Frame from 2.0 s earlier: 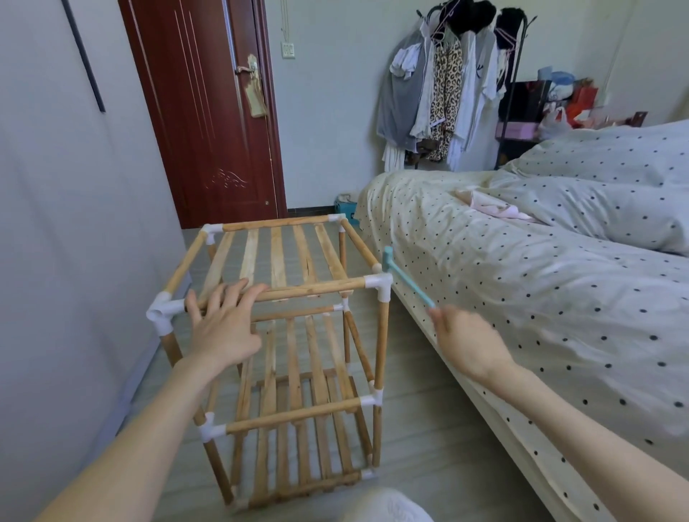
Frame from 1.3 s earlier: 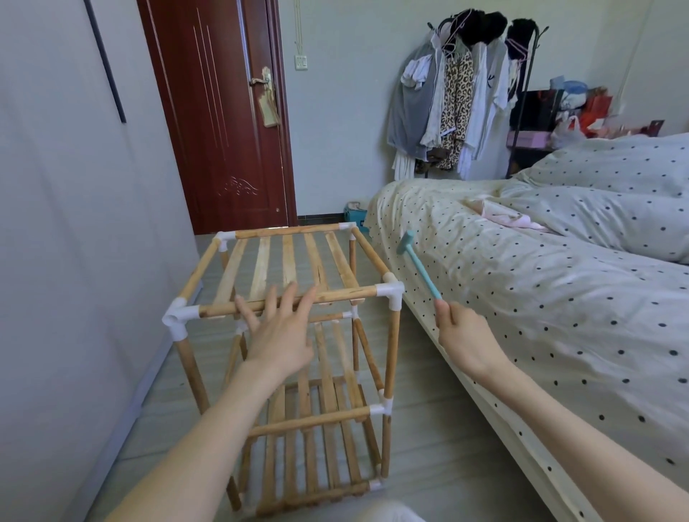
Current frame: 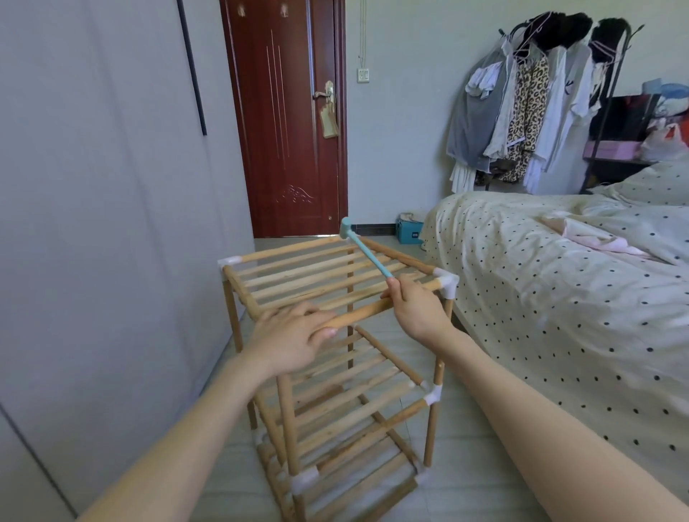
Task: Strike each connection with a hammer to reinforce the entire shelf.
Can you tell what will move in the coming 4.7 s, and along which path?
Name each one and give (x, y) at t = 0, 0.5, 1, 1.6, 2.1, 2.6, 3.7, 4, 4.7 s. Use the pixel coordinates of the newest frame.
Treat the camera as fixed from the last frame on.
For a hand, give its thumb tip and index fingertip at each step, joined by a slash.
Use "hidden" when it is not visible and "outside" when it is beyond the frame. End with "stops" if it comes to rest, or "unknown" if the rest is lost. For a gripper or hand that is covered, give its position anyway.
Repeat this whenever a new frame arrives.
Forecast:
wooden slatted shelf with white connectors: (336, 371) (339, 370) (341, 375) (340, 374) (342, 378) (342, 376) (338, 357) stops
small teal hammer: (365, 250) (447, 270) (510, 239) (505, 260) (482, 316) (475, 318) (525, 469) (484, 450) (511, 450)
left hand: (332, 324)/(342, 305) (290, 343)/(310, 288) (288, 352)/(308, 295) (290, 351)/(308, 296) (290, 354)/(308, 299) (295, 354)/(311, 296) (332, 478)/(340, 422) stops
right hand: (388, 275)/(384, 293) (472, 301)/(465, 332) (530, 280)/(529, 316) (534, 291)/(538, 335) (509, 338)/(505, 369) (496, 349)/(502, 386) (495, 477)/(485, 492) (484, 476)/(484, 493) (497, 469)/(490, 485)

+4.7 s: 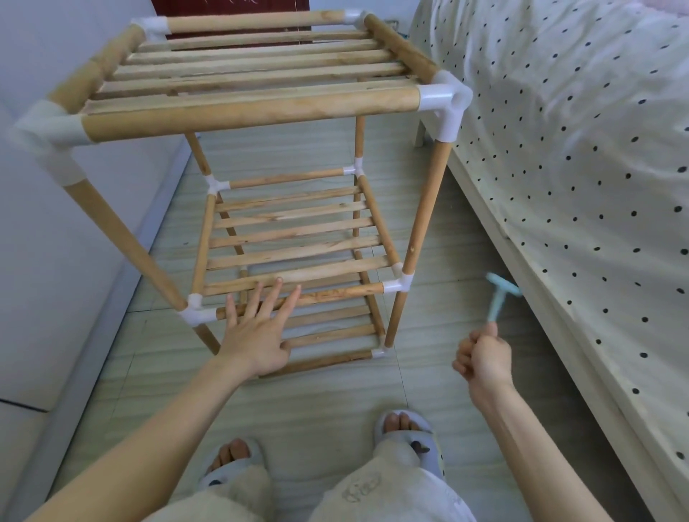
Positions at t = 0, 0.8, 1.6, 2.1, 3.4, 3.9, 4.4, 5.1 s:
wooden slatted shelf with white connectors: (289, 205) (292, 193) (290, 194) (306, 187) (314, 203) (318, 205) (316, 203) (306, 205)
small teal hammer: (496, 301) (432, 225) (358, 216) (428, 250) (423, 272) (434, 273) (452, 249) (424, 250)
left hand: (288, 337)/(294, 282) (304, 314)/(310, 263) (240, 302)/(250, 261) (332, 264)/(352, 231) (311, 264)/(310, 249) (314, 264)/(313, 248) (317, 262)/(311, 249) (341, 271)/(338, 243)
right hand: (476, 319)/(467, 337) (418, 247)/(395, 252) (340, 240)/(330, 245) (424, 280)/(415, 271) (430, 305)/(427, 315) (436, 303)/(432, 314) (434, 272)/(416, 271) (416, 268)/(398, 275)

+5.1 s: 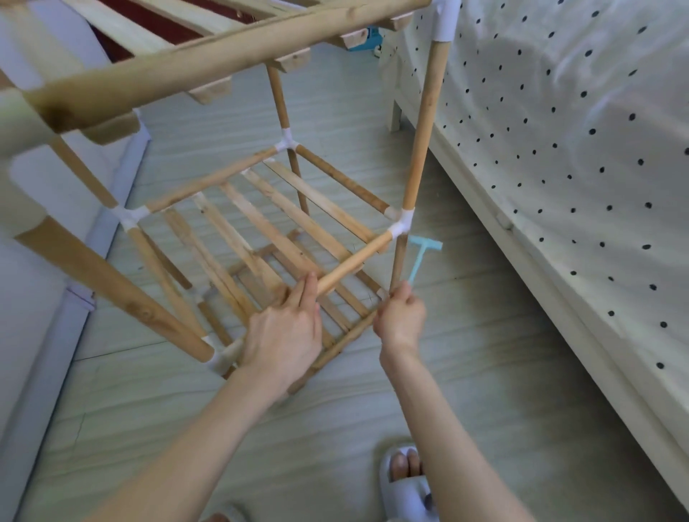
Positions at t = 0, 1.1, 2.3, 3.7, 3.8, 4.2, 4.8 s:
wooden slatted shelf with white connectors: (264, 221) (252, 203) (260, 219) stops
small teal hammer: (419, 260) (360, 217) (410, 317) (411, 292) (534, 297) (421, 316) (404, 280)
left hand: (318, 301)/(311, 264) (214, 338)/(224, 294) (298, 315)/(292, 270) (289, 330)/(294, 268) stops
right hand: (411, 283)/(390, 295) (345, 237)/(326, 250) (420, 350)/(412, 365) (436, 318)/(431, 339) (463, 310)/(450, 327) (427, 354)/(422, 368) (420, 325)/(422, 347)

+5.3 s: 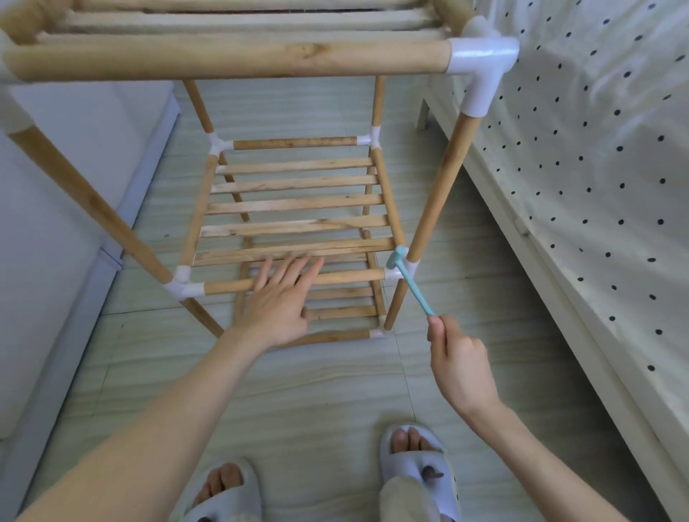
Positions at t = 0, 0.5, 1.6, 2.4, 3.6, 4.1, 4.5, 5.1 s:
wooden slatted shelf with white connectors: (296, 199) (290, 189) (312, 176) (301, 195) (304, 194) (305, 195) (304, 197) (310, 213)
small teal hammer: (412, 284) (303, 267) (467, 305) (446, 301) (428, 293) (437, 294) (454, 322) (476, 351)
left hand: (309, 300)/(321, 247) (169, 288)/(166, 252) (348, 276)/(321, 243) (313, 281)/(313, 244) (317, 282)/(312, 245) (316, 281)/(311, 244) (315, 280)/(314, 242) (335, 273)/(326, 230)
right hand: (433, 317)/(432, 336) (325, 292)/(335, 275) (472, 340)/(460, 350) (451, 334)/(445, 340) (441, 321)/(443, 337) (439, 324)/(439, 344) (446, 338)/(443, 349) (429, 345)/(424, 340)

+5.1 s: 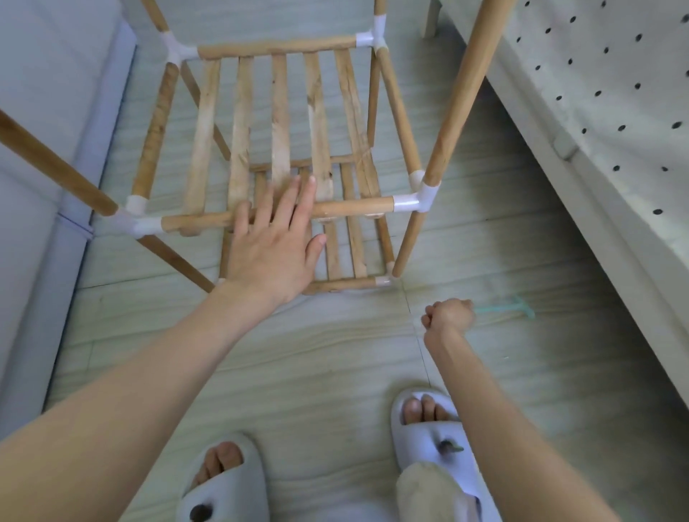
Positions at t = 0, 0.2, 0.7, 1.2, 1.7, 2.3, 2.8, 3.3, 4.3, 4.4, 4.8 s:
wooden slatted shelf with white connectors: (280, 145) (281, 147) (280, 144) (274, 127) (277, 97) (322, 97) (273, 119) (259, 134) (256, 132) (256, 131) (247, 127)
small teal hammer: (503, 308) (483, 287) (466, 290) (463, 236) (462, 146) (462, 175) (484, 201) (421, 274) (398, 279) (399, 278) (377, 268)
left hand: (322, 226)/(306, 170) (322, 227)/(306, 170) (319, 227)/(303, 169) (177, 265)/(198, 253) (220, 239)/(221, 181) (303, 161)/(303, 131) (293, 202)/(282, 206) (286, 213)/(284, 187) (286, 217)/(280, 182) (285, 217)/(281, 179) (178, 256)/(199, 236)
right hand: (446, 303)/(439, 299) (440, 304)/(433, 293) (428, 310)/(421, 298) (431, 260)/(415, 250) (438, 166)/(429, 170) (434, 204)/(418, 212) (466, 231)/(451, 242) (426, 291)/(422, 298) (393, 303)/(390, 309) (388, 301)/(384, 309) (383, 288)/(370, 301)

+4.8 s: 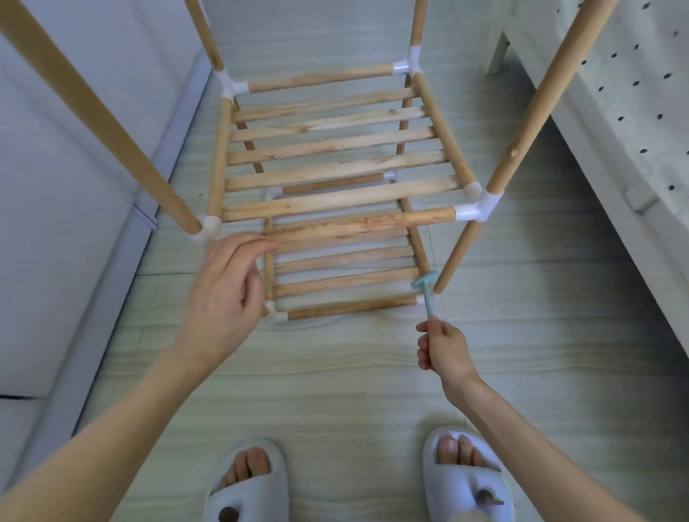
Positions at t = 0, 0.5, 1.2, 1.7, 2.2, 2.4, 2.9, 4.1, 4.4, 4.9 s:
wooden slatted shelf with white connectors: (334, 151) (329, 144) (353, 142) (362, 158) (363, 160) (363, 160) (364, 161) (363, 142) (382, 135) (352, 164)
small teal hammer: (427, 297) (436, 224) (475, 296) (568, 340) (566, 326) (484, 314) (515, 331) (531, 179) (526, 200) (478, 309)
left hand: (253, 262)/(272, 245) (219, 215)/(227, 215) (350, 216)/(356, 180) (400, 216)/(384, 183) (382, 214)/(382, 188) (382, 216)/(381, 190) (387, 215)/(384, 189) (309, 229)/(309, 219) (457, 240)/(434, 211) (411, 249)/(401, 211)
right hand: (432, 318)/(418, 329) (427, 210)/(431, 197) (482, 319)/(466, 325) (506, 346)/(501, 341) (508, 336)/(509, 332) (486, 344)/(469, 348) (474, 351)/(462, 349) (487, 196)/(473, 194) (498, 241)/(491, 236) (497, 338)/(482, 338)

